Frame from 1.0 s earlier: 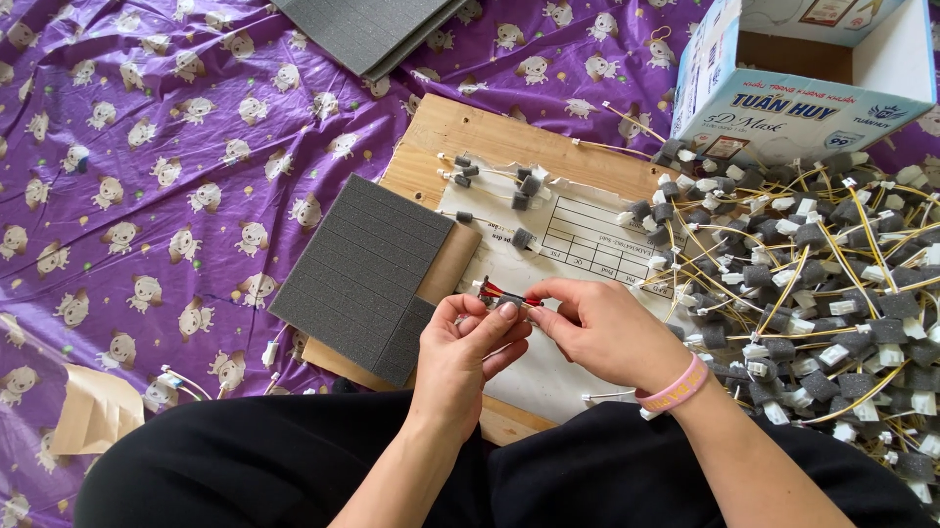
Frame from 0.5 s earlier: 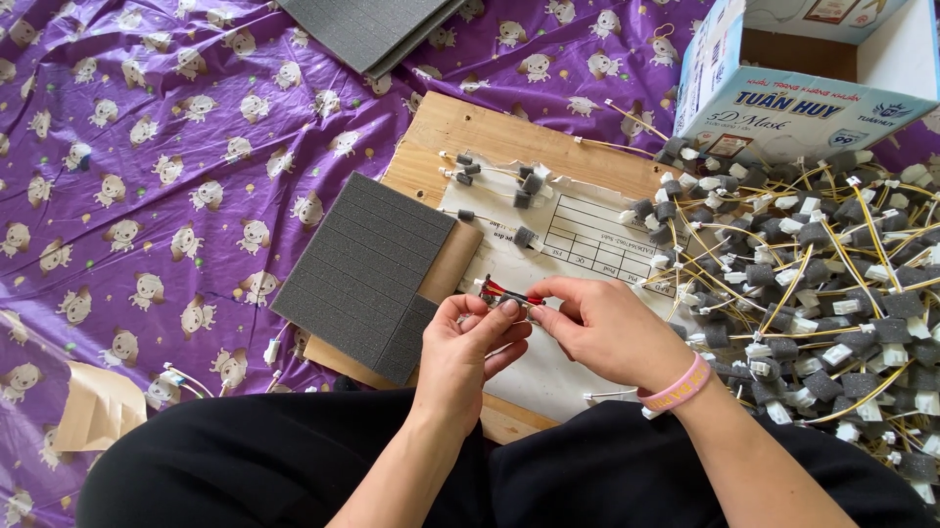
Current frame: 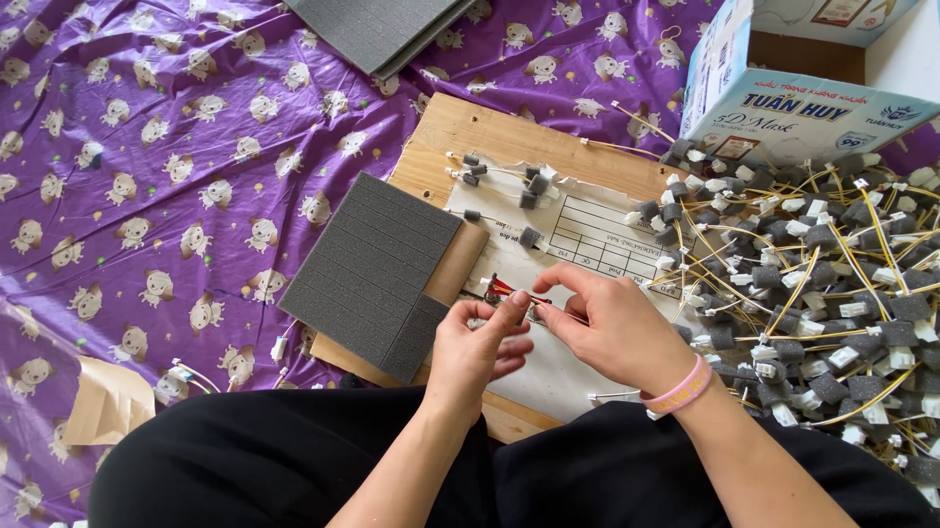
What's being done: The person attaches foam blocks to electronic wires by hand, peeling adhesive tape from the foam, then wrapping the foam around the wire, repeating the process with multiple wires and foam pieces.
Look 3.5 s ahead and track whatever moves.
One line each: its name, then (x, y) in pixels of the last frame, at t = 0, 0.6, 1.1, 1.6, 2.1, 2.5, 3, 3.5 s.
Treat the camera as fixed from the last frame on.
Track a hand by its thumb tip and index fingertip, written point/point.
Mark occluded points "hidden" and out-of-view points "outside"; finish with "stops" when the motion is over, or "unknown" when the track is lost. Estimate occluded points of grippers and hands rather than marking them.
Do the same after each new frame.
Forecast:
thin wire with white connectors and gray foam: (521, 308) (528, 302) (526, 305) (527, 308) (542, 312) (548, 335) (559, 355) (556, 347)
left hand: (524, 291)/(498, 317) (467, 253)/(521, 287) (524, 318)/(510, 284) (476, 268)/(512, 265) (539, 334)/(539, 285) (558, 351)/(553, 295) (572, 362)/(573, 323) (541, 331)/(547, 307)
right hand: (542, 310)/(534, 302) (550, 309)/(547, 309) (549, 315)/(545, 314) (552, 311)/(544, 315) (563, 322)/(558, 331) (569, 332)/(572, 357) (584, 348)/(589, 370) (564, 329)/(571, 348)

